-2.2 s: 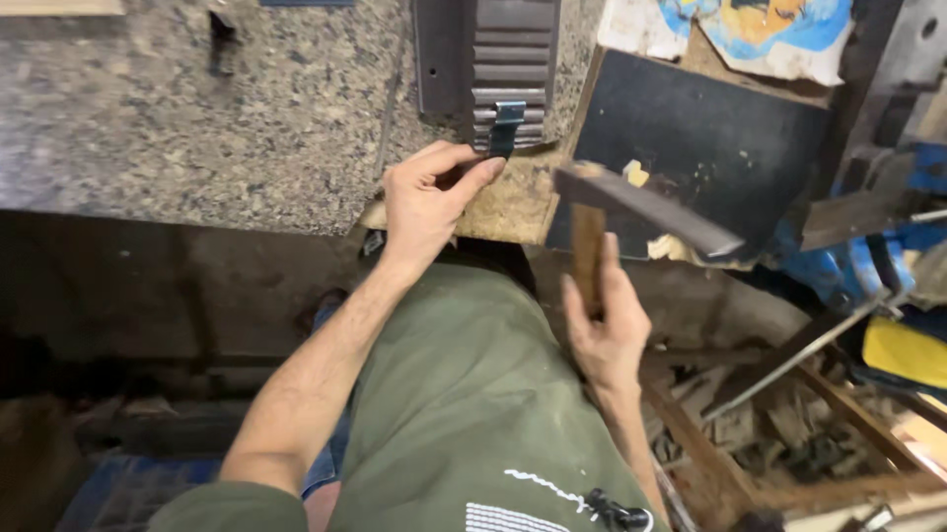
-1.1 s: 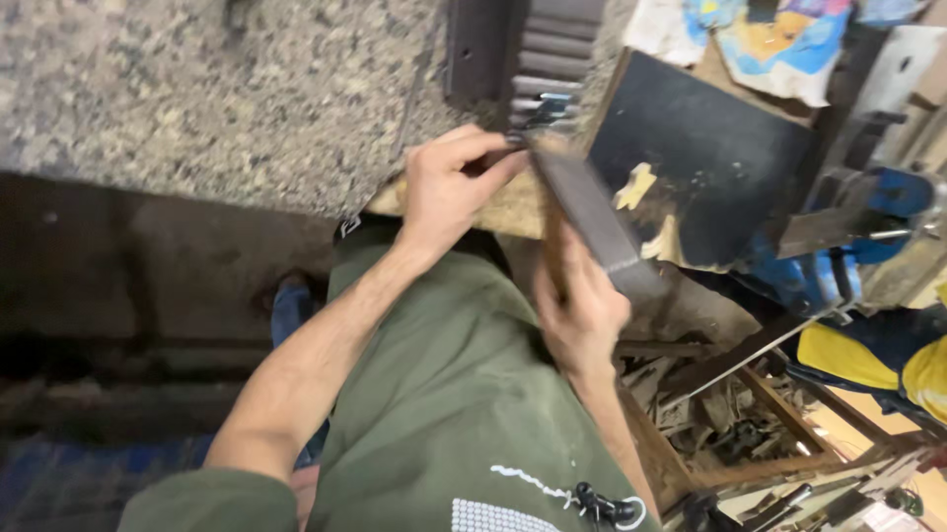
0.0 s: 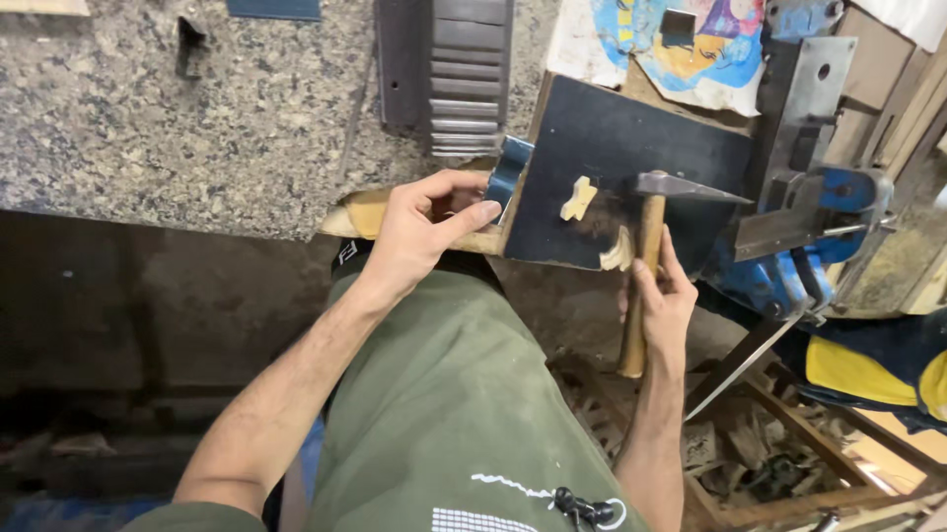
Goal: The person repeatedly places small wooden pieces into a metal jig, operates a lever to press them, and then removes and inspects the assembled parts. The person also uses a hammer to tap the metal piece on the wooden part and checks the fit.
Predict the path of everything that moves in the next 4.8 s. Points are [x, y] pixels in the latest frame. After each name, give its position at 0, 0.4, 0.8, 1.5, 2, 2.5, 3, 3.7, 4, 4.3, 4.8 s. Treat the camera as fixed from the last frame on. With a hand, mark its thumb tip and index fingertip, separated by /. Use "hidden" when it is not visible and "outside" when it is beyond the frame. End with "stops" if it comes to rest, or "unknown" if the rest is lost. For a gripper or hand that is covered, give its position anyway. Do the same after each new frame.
bent dark blue steel strip: [506, 174] [568, 262] [536, 258] [547, 281] [591, 314] [596, 333] [580, 333] [615, 326] [623, 323] [624, 311] [623, 301]
wooden-handled hammer: [648, 251] [653, 271] stops
small star-shaped wooden piece: [579, 199] [579, 199] [579, 199] [596, 281] [598, 332] [586, 327] [565, 335] [572, 316] [579, 306] [561, 308] [560, 306]
left hand: [489, 210]/[494, 188] [539, 261]/[554, 248] [530, 247]/[532, 247] [540, 285]/[547, 273] [582, 319]/[589, 304] [591, 335]/[591, 319] [583, 336]/[578, 325] [598, 356]/[603, 302] [601, 358]/[609, 310] [607, 344]/[614, 301] [605, 336]/[610, 296]
right hand: [634, 264]/[662, 225] [589, 293]/[611, 252] [544, 309]/[562, 279] [610, 292]/[618, 259] [624, 356]/[644, 319] [617, 356]/[639, 321] [594, 374]/[626, 341] [618, 352]/[643, 320] [622, 342]/[645, 318] [618, 343]/[636, 317] [602, 360]/[648, 314]

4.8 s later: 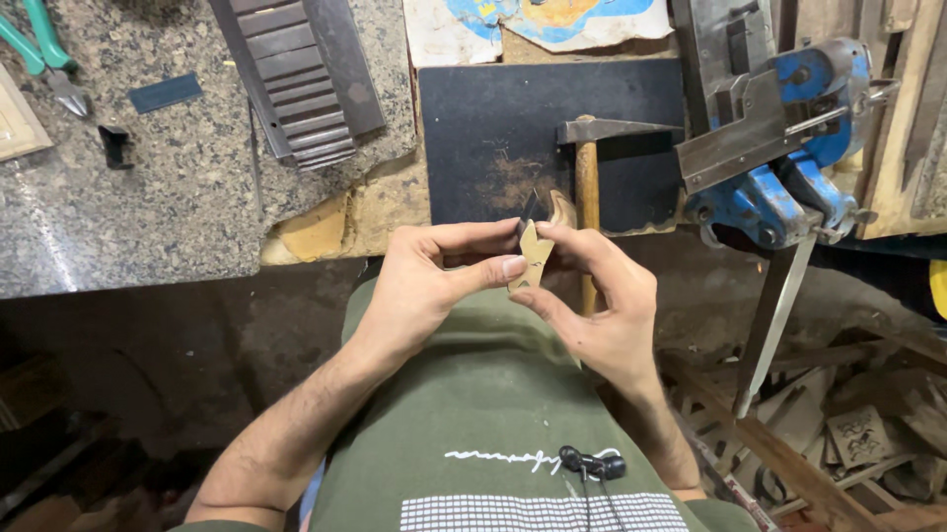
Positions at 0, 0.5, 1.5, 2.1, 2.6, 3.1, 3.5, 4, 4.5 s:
bent dark blue steel strip: [525, 225] [524, 224] [428, 213] [398, 210] [355, 169] [336, 137] [341, 135] [338, 136] [340, 127]
wooden-handled hammer: [587, 195] [587, 195] [587, 195] [587, 195] [587, 195] [585, 172] [449, 226] [415, 218] [414, 240]
small star-shaped wooden piece: [530, 259] [535, 249] hidden [538, 147] stops
left hand: [512, 265]/[517, 224] [516, 262]/[526, 238] [417, 238]/[429, 213] [364, 209]/[360, 174] [348, 190]/[352, 181] [338, 165]/[344, 177] stops
right hand: [516, 290]/[543, 227] [524, 278]/[545, 220] [467, 206]/[452, 174] [423, 215]/[433, 232] [506, 151]/[517, 141] [558, 238]/[577, 224] [446, 310]/[474, 265] [430, 299]/[442, 258] [437, 310]/[444, 279]

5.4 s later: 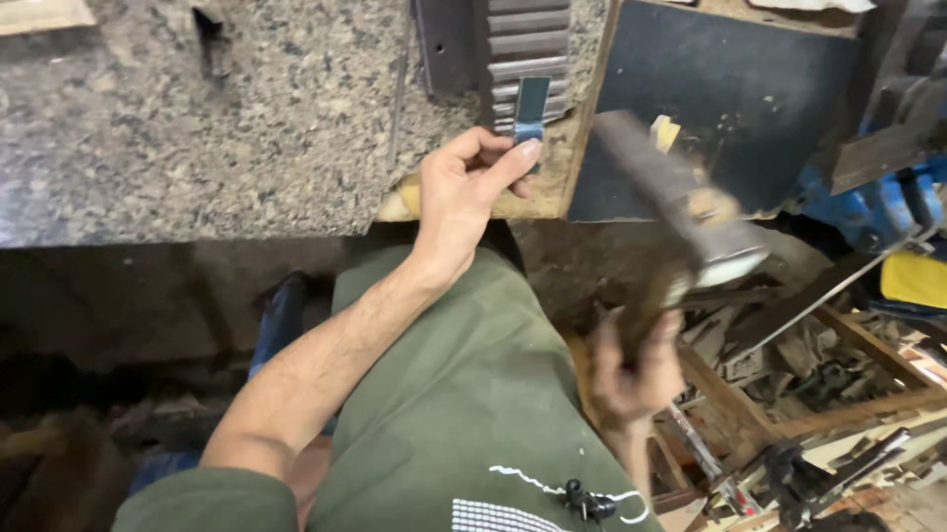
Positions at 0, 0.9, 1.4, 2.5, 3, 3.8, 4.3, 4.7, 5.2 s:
bent dark blue steel strip: [530, 115] [616, 215] [699, 267] [754, 329] [761, 325] [754, 320] [762, 325] [750, 309] [802, 345]
wooden-handled hammer: [669, 266] [827, 264] stops
small star-shaped wooden piece: [664, 133] [634, 157] [699, 250] [705, 315] [721, 321] [736, 337] [765, 354] [793, 349] [824, 375]
left hand: [526, 152]/[520, 157] [608, 235]/[597, 237] [694, 279]/[690, 258] [759, 339]/[737, 321] [766, 336]/[749, 322] [758, 333]/[740, 325] [767, 340]/[753, 323] [751, 328]/[740, 309] [782, 354]/[834, 332]
right hand: [616, 317]/[676, 295] [650, 179]/[669, 161] [797, 289]/[784, 244] [761, 351]/[803, 322] [769, 351]/[802, 322] [759, 359]/[796, 322] [772, 368]/[808, 324] [741, 373]/[842, 316] [774, 376]/[841, 345]

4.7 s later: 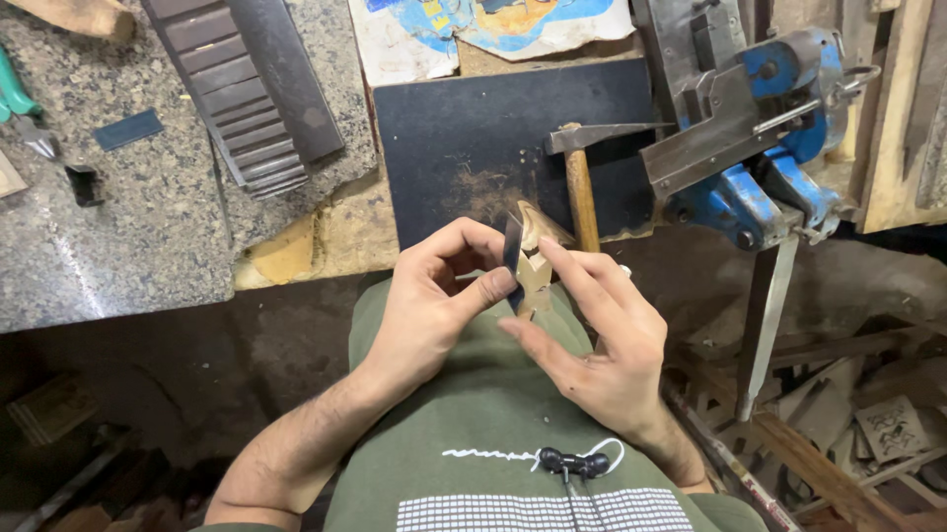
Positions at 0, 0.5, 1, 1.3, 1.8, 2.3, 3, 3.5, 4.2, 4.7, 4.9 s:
bent dark blue steel strip: [512, 260] [522, 277] [539, 328] [539, 330] [532, 327] [503, 308] [511, 229] [511, 200] outside outside outside
small star-shaped wooden piece: [533, 285] [546, 302] [556, 335] [555, 338] [548, 337] [531, 313] [517, 203] [501, 154] [454, 137] stops
long steel lever of the blue bending jig: [767, 330] [767, 330] [767, 330] [767, 330] [767, 330] [767, 330] [767, 330] [767, 330] [744, 306] [707, 337] [700, 324]
left hand: [514, 278]/[508, 263] [503, 290]/[503, 253] [505, 353]/[527, 334] [507, 352]/[528, 337] [507, 361]/[527, 338] [467, 328]/[504, 318] [493, 235]/[497, 221] [494, 209]/[493, 195] [670, 22]/[670, 3] [685, 10]/outside [686, 10]/outside
right hand: [511, 322]/[550, 240] [552, 320]/[554, 268] [577, 341]/[561, 299] [576, 347]/[562, 302] [567, 348]/[548, 304] [550, 332]/[526, 285] [558, 204]/[537, 206] [547, 173]/[535, 178] [716, 346]/[732, 352] [728, 407]/[746, 407] [710, 385]/[723, 389]

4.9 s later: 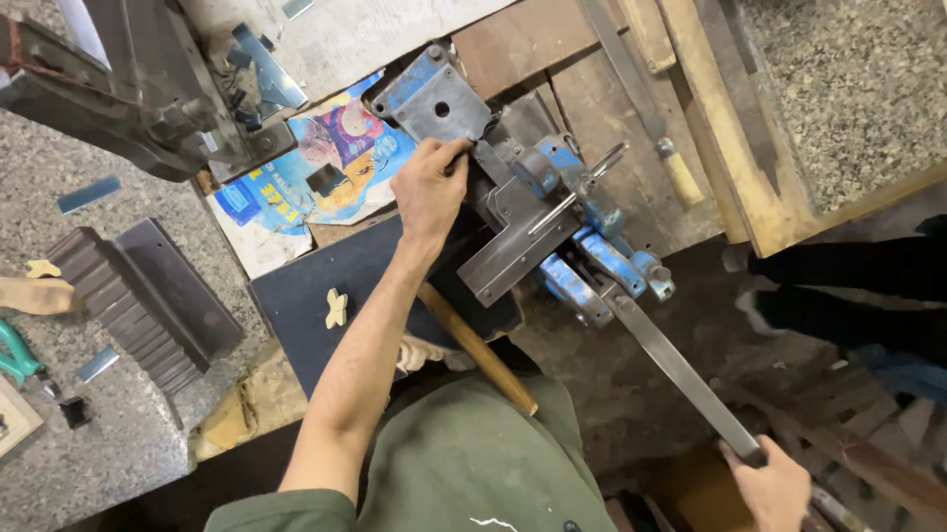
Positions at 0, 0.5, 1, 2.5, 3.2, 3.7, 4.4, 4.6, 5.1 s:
bent dark blue steel strip: [481, 136] [480, 129] [485, 140] [307, 343] [241, 412] [261, 444] [267, 438] [278, 447] [286, 440]
small star-shaped wooden piece: [336, 307] [336, 307] [336, 307] hidden [343, 341] [310, 427] [327, 428] [331, 439] [319, 444]
long steel lever of the blue bending jig: [684, 375] [689, 371] [694, 389] [633, 439] stops
left hand: [464, 153]/[465, 141] [466, 150]/[468, 135] [472, 154]/[476, 141] [297, 349]/[298, 326] [226, 427]/[234, 397] [248, 460]/[251, 424] [260, 455]/[258, 424] [271, 462]/[269, 434] [280, 455]/[279, 431]
right hand: [720, 442]/[742, 442] [735, 444]/[761, 438] [731, 448]/[745, 437] [337, 383]/[334, 339] [333, 361]/[320, 308] [295, 438]/[288, 398] [317, 446]/[311, 409] [318, 458]/[311, 421] [302, 467]/[291, 433]

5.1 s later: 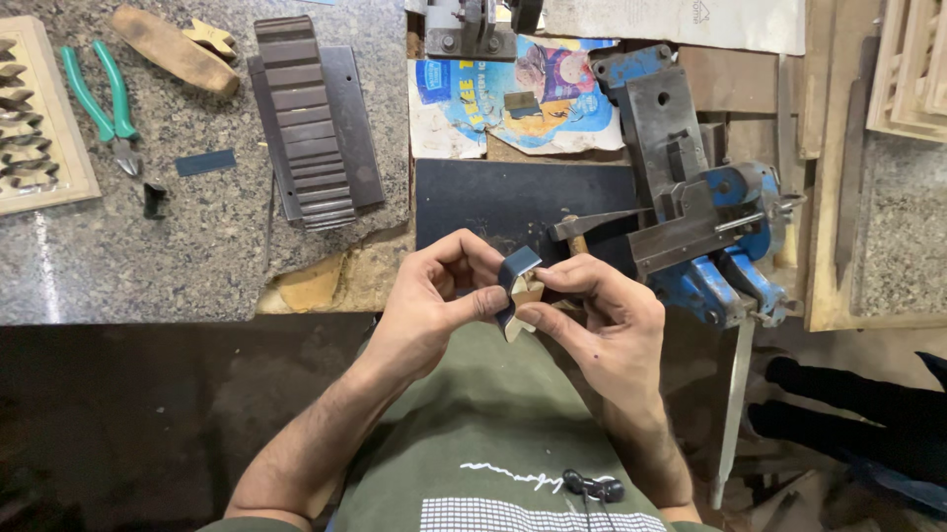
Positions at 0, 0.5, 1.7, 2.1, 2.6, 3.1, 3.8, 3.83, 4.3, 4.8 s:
bent dark blue steel strip: [513, 284] [466, 223] [653, 135] [650, 136] [637, 146] [651, 150] [684, 159] [672, 163] [449, 212] [501, 260]
small star-shaped wooden piece: [522, 304] [566, 326] [484, 243] [484, 243] [484, 243] [484, 243] [484, 243] [484, 243] [480, 239] [553, 284]
long steel lever of the blue bending jig: [732, 411] [732, 411] [671, 427] [654, 412] [653, 435] [654, 408] [740, 438] stops
left hand: [507, 294]/[500, 275] [469, 224]/[469, 208] [629, 128]/[650, 125] [625, 135]/[650, 132] [618, 138]/[646, 133] [621, 132]/[647, 129] [683, 158]/[680, 138] [671, 162]/[667, 145] [432, 212]/[435, 201] [486, 265]/[489, 250]
right hand: [526, 313]/[539, 277] [566, 316]/[580, 295] [680, 497]/[689, 497] [661, 470]/[672, 476] [662, 483]/[674, 484] [659, 475]/[673, 471] [696, 370]/[716, 359] [675, 353]/[690, 342] [469, 248]/[480, 232] [576, 319]/[570, 227]

